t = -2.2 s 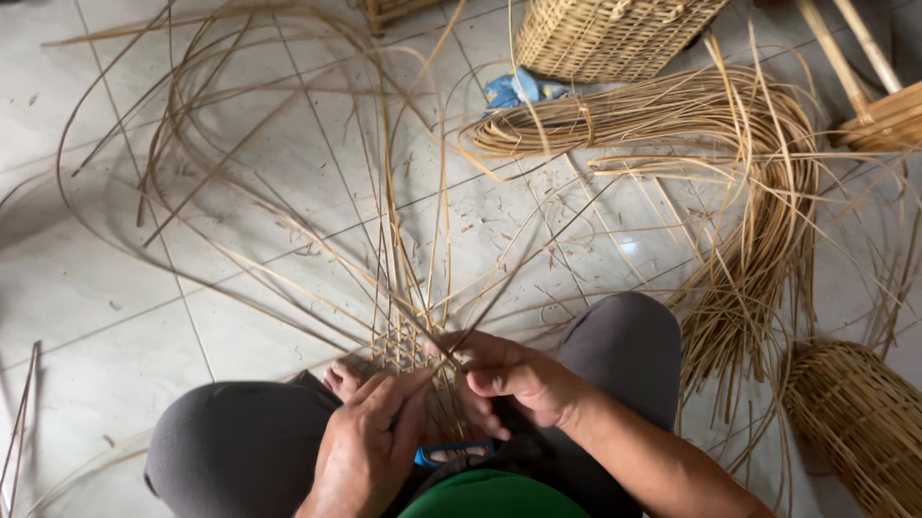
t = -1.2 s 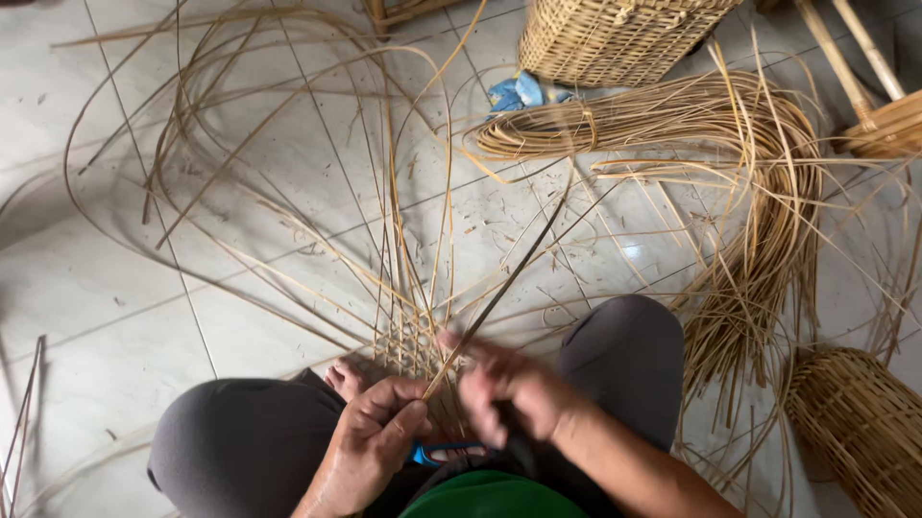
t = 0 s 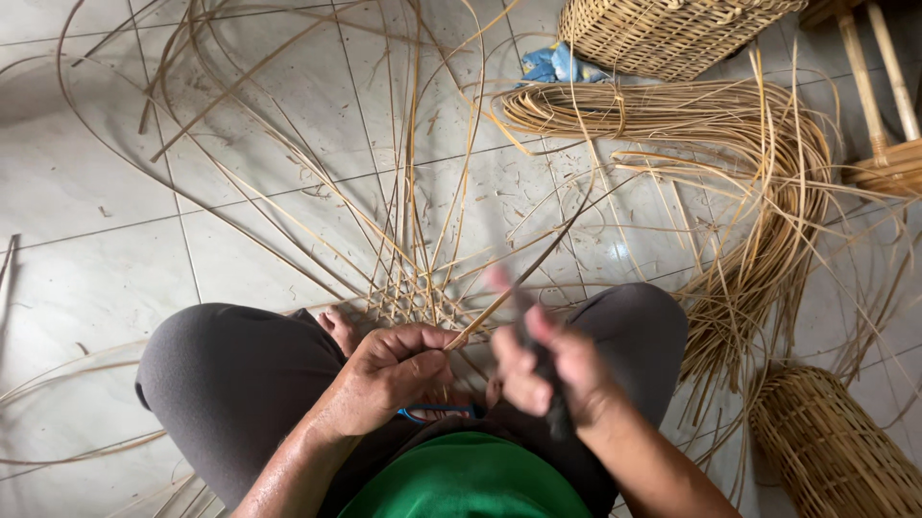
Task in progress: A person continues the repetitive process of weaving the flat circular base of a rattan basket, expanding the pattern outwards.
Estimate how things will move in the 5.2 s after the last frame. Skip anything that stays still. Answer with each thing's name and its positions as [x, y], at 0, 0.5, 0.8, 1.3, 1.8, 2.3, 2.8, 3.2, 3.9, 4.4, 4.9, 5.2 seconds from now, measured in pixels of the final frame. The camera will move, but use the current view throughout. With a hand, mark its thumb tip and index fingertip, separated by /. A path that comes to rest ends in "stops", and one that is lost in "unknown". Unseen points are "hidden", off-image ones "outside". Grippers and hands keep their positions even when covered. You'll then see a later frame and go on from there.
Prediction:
black-handled knife: [521, 309] [531, 294] [526, 298] [531, 293] [558, 247] [487, 347] [524, 295] [533, 266] [500, 300] [478, 343] [552, 248] [542, 276]
long rattan strip: [497, 302] [498, 305] [496, 294] [495, 294] [504, 287] [507, 294] [489, 284] [485, 277] [491, 266] [496, 281] [507, 288] [501, 282]
left hand: [441, 359]/[462, 357] [442, 359]/[463, 356] [440, 354]/[460, 347] [441, 360]/[460, 353] [422, 365]/[448, 357] [431, 366]/[451, 363] [420, 373]/[440, 363] [392, 380]/[412, 373] [437, 327]/[450, 326] [423, 349]/[440, 356] [430, 370]/[441, 359] [425, 371]/[437, 351]
right hand: [532, 326]/[486, 284] [532, 319]/[488, 281] [525, 321]/[486, 280] [522, 314]/[479, 280] [574, 275]/[528, 231] [507, 342]/[453, 296] [517, 310]/[467, 276] [538, 266]/[493, 228] [498, 319]/[453, 269] [485, 348]/[445, 283] [544, 283]/[516, 219] [527, 311]/[491, 244]

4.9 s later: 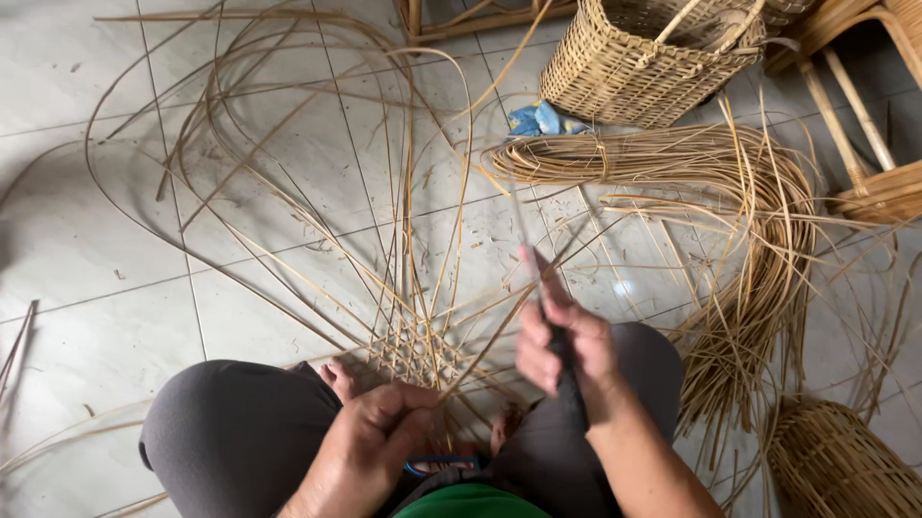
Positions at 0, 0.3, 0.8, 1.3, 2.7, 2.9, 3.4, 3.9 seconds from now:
black-handled knife: [540, 291] [532, 317] [479, 390] [488, 364] [518, 288] [444, 382] [518, 312] [461, 408]
long rattan strip: [500, 329] [493, 325] [484, 333] [486, 323] [485, 327] [492, 332] [478, 327] [483, 340]
left hand: [428, 413]/[439, 402] [421, 414]/[434, 394] [415, 416]/[436, 409] [412, 413]/[429, 414] [420, 405]/[434, 407] [428, 396]/[443, 400] [413, 408]/[428, 408] [414, 421]/[416, 433]
right hand: [534, 324]/[507, 263] [519, 352]/[483, 288] [491, 390]/[451, 326] [481, 387]/[446, 318] [532, 321]/[497, 254] [473, 397]/[431, 328] [510, 341]/[482, 276] [472, 403]/[429, 350]

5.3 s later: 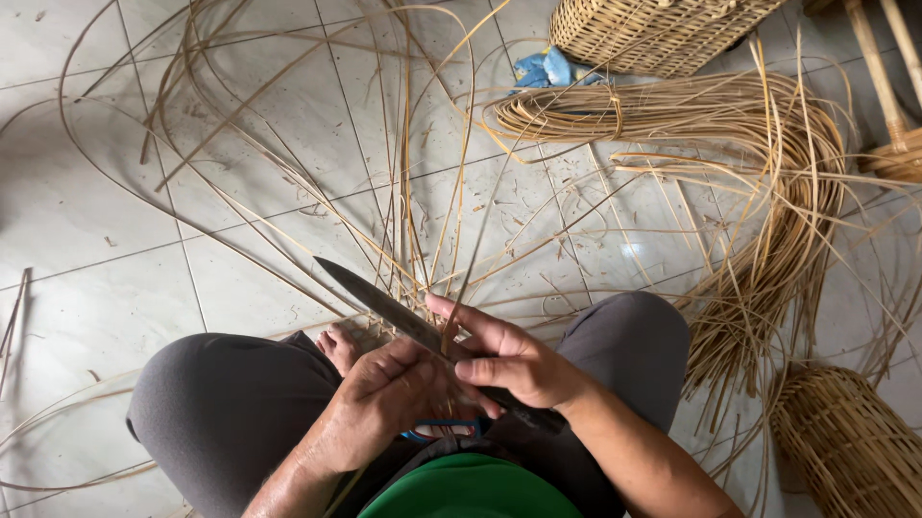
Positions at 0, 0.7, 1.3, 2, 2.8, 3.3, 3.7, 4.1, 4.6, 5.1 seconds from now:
black-handled knife: [436, 345] [415, 357] [670, 226] [440, 349] [525, 298] [454, 355] [437, 361] [518, 287] [520, 320] [546, 282]
long rattan strip: [464, 286] [461, 309] [448, 321] [464, 307] [464, 301] [477, 323] [473, 323] [477, 309] [494, 291] [498, 293]
left hand: [432, 363]/[440, 385] [426, 375]/[427, 412] [390, 406]/[426, 378] [423, 374]/[433, 399] [408, 378]/[436, 352] [426, 394]/[449, 367] [420, 396]/[442, 379] [407, 385]/[433, 374] [444, 357]/[453, 353] [429, 381]/[437, 371]
right hand: [458, 367]/[430, 296] [437, 399]/[439, 343] [678, 227]/[649, 236] [462, 380]/[435, 302] [513, 316]/[485, 286] [478, 380]/[434, 334] [468, 380]/[430, 324] [530, 315]/[479, 278] [515, 329]/[473, 275] [526, 311]/[483, 269]

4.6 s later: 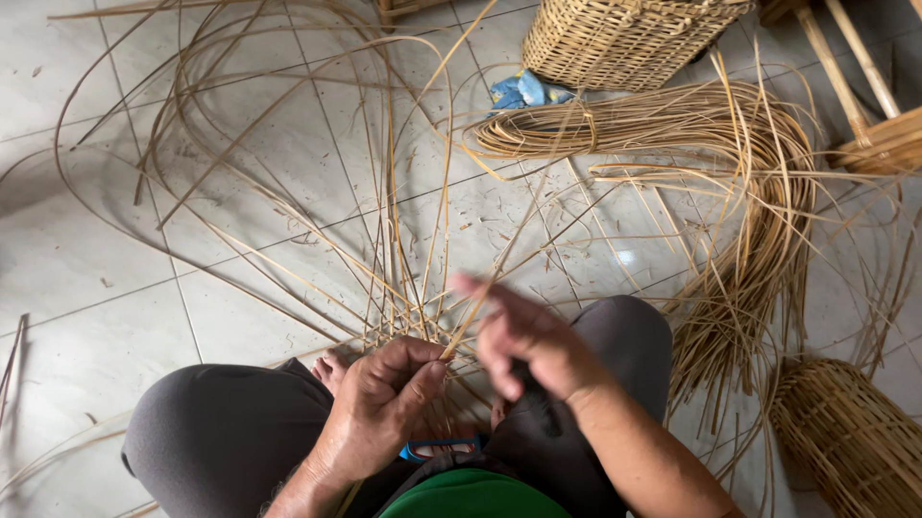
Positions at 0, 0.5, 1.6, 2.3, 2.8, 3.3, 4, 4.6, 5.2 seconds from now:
black-handled knife: [504, 328] [526, 290] [537, 241] [534, 290] [484, 312] [487, 334] [465, 323] [507, 271] [443, 342]
long rattan strip: [478, 302] [483, 305] [470, 310] [483, 301] [457, 316] [466, 319] [458, 327] [476, 312] [473, 304]
left hand: [435, 370]/[444, 366] [422, 395]/[430, 385] [362, 449]/[378, 435] [420, 407]/[422, 407] [384, 458]/[388, 455] [452, 360]/[457, 376] [430, 381]/[429, 399] [441, 395]/[456, 379] [440, 369]/[454, 380]
right hand: [499, 336]/[457, 288] [508, 318]/[467, 282] [550, 260]/[509, 220] [518, 296]/[484, 254] [489, 315]/[448, 285] [488, 339]/[448, 300] [493, 339]/[445, 314] [524, 285]/[474, 272] [467, 366]/[450, 301]

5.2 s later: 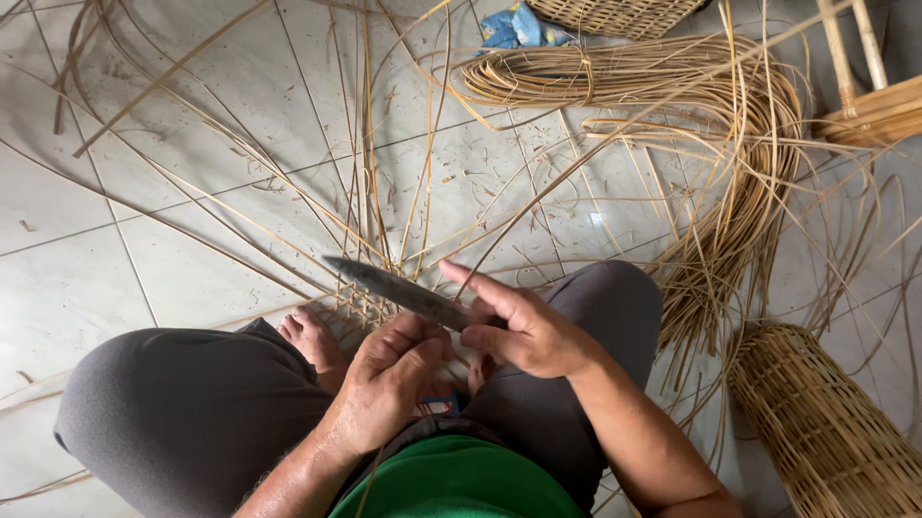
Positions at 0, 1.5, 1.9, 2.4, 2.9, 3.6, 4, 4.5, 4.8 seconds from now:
black-handled knife: [439, 309] [420, 326] [426, 309] [409, 319] [536, 265] [549, 236] [538, 242] [549, 239] [549, 234]
long rattan strip: [474, 269] [463, 273] [454, 271] [456, 277] [484, 283] [502, 267] [498, 274] [498, 287] [502, 289]
left hand: [435, 339]/[450, 351] [425, 338]/[445, 347] [422, 352]/[439, 339] [420, 345]/[424, 353] [421, 358]/[436, 356] [425, 354]/[433, 359] [426, 347]/[434, 363] [428, 343]/[442, 365] [440, 352]/[457, 384]
right hand: [465, 337]/[447, 265] [445, 354]/[417, 289] [444, 342]/[420, 284] [430, 347]/[412, 284] [538, 287]/[488, 243] [562, 269]/[505, 227] [540, 284]/[491, 231] [573, 283]/[519, 228] [573, 282]/[514, 232]

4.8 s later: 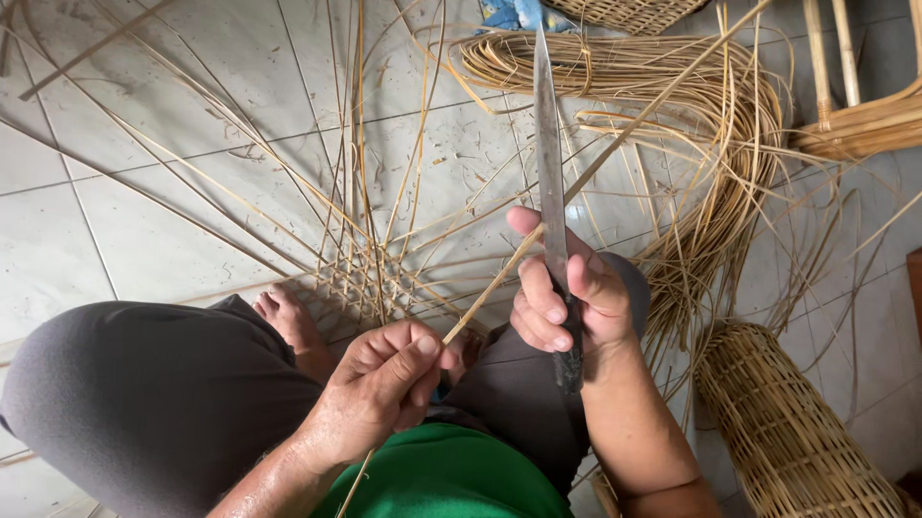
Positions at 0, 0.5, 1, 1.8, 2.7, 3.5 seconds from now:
black-handled knife: [553, 219] [575, 214] [623, 190] [474, 332] [510, 283] [483, 324]
long rattan strip: [501, 273] [506, 267] [547, 272] [511, 242] [488, 267] [458, 309]
left hand: [432, 336]/[448, 369] [431, 341]/[430, 357] [455, 361]/[445, 366] [428, 339]/[436, 351] [414, 340]/[427, 362] [418, 356]/[416, 370]
right hand: [576, 269]/[516, 215] [581, 264]/[525, 207] [622, 265]/[563, 220] [494, 330]/[442, 283] [511, 307]/[456, 254] [490, 316]/[444, 271]

